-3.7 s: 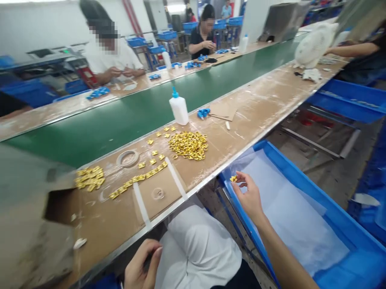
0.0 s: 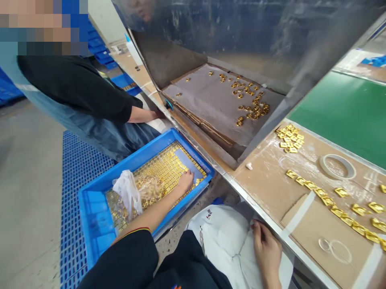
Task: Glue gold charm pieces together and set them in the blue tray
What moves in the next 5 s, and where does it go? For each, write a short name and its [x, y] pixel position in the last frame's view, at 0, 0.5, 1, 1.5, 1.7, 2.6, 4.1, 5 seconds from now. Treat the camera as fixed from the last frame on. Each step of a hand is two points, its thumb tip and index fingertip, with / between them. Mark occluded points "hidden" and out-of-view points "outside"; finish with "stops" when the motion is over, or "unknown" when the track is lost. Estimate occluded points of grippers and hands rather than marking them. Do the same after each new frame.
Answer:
square gold charm piece: hidden hidden [290, 275] [303, 263] [307, 247] [313, 243] [313, 249] [310, 248]
thin glue applicator stick: [330, 248] [330, 248] [330, 248] [330, 248] [333, 253] [338, 251] [342, 267] [325, 259]
left hand: [196, 180]/[194, 175] [196, 176]/[197, 175] [299, 288]/[299, 284] [315, 279]/[304, 264] [316, 259]/[307, 247] [320, 254]/[313, 241] [324, 263]/[316, 251] [320, 260]/[315, 251]
right hand: [256, 223]/[251, 223] [259, 230]/[251, 227] [305, 278]/[284, 285] [351, 280]/[336, 271] [354, 261]/[342, 255] [357, 261]/[346, 250] outside/[363, 275] [344, 268]/[329, 255]

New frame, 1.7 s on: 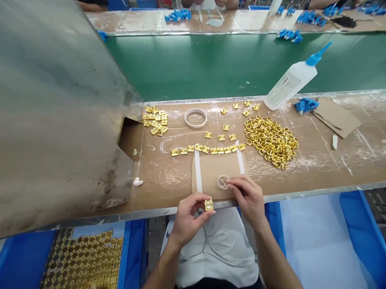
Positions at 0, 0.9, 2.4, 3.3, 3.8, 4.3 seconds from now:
square gold charm piece: [209, 206] [210, 197] [214, 200] stops
thin glue applicator stick: [226, 184] [225, 181] [227, 197] [221, 199] stops
left hand: [214, 210]/[211, 202] [216, 201]/[211, 194] [221, 204]/[218, 196] stops
right hand: [230, 183]/[226, 184] [230, 181]/[223, 181] [239, 194]/[231, 195] [225, 199]/[216, 200] stops

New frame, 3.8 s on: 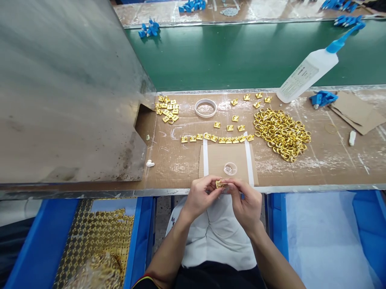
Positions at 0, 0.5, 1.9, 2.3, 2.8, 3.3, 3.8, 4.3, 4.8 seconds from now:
thin glue applicator stick: [226, 184] [226, 184] [227, 183] [234, 181] [232, 168] [236, 167] [228, 182] stops
right hand: [230, 183]/[222, 183] [230, 183]/[223, 183] [232, 183]/[224, 183] [240, 181]/[233, 180] [237, 168]/[227, 167] [245, 167]/[238, 167] [236, 183]/[229, 182] [232, 183]/[225, 183] [231, 184]/[224, 183]

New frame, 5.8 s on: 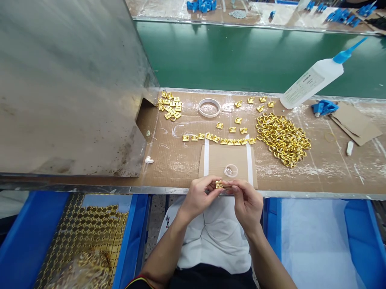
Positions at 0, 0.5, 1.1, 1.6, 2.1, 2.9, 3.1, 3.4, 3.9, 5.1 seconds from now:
thin glue applicator stick: [227, 185] [227, 185] [227, 185] [227, 185] [227, 185] [232, 181] [234, 171] [235, 169] [239, 170] [229, 185]
right hand: [233, 185]/[226, 185] [234, 184]/[226, 185] [235, 185]/[226, 185] [234, 185]/[226, 185] [233, 186]/[226, 186] [241, 182]/[233, 182] [243, 173]/[236, 173] [241, 170]/[231, 170] [246, 170]/[238, 170] [234, 186]/[226, 186]

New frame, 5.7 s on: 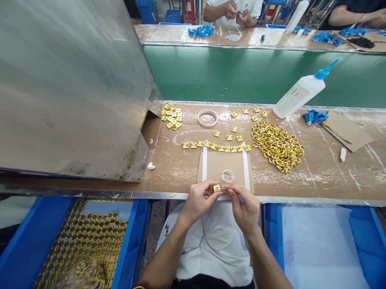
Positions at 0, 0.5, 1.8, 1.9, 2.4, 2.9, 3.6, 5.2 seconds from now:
square gold charm piece: [217, 188] [217, 189] [216, 188] [216, 188] [215, 188] [214, 211] [156, 255] [81, 284]
thin glue applicator stick: [224, 189] [224, 189] [224, 188] [224, 188] [232, 175] [227, 175] stops
left hand: [222, 191]/[220, 186] [221, 192]/[220, 187] [221, 192]/[220, 186] [221, 192]/[220, 186] [221, 191]/[220, 185] [222, 222]/[220, 208] [145, 279]/[162, 243] outside/[92, 262]
right hand: [231, 189]/[222, 189] [230, 190]/[223, 190] [231, 188]/[224, 189] [230, 188]/[223, 190] [239, 175]/[233, 174] [223, 215]/[219, 224] [155, 258]/[165, 253] outside/[11, 203]

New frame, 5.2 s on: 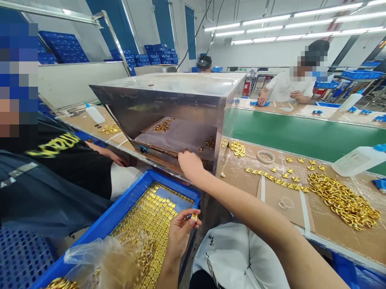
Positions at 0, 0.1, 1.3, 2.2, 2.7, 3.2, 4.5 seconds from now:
square gold charm piece: [194, 218] [197, 215] [249, 202] [249, 204] [251, 204] stops
left hand: [195, 218]/[195, 211] [198, 217]/[198, 210] [251, 204]/[249, 201] [250, 205]/[249, 202] [253, 207]/[251, 201] [256, 207]/[254, 202] [257, 210]/[254, 205]
right hand: [182, 163]/[181, 162] [182, 170]/[179, 170] [259, 198]/[255, 201] [264, 199]/[263, 204] [264, 205]/[258, 203] [262, 205]/[256, 200] [256, 207]/[253, 207]

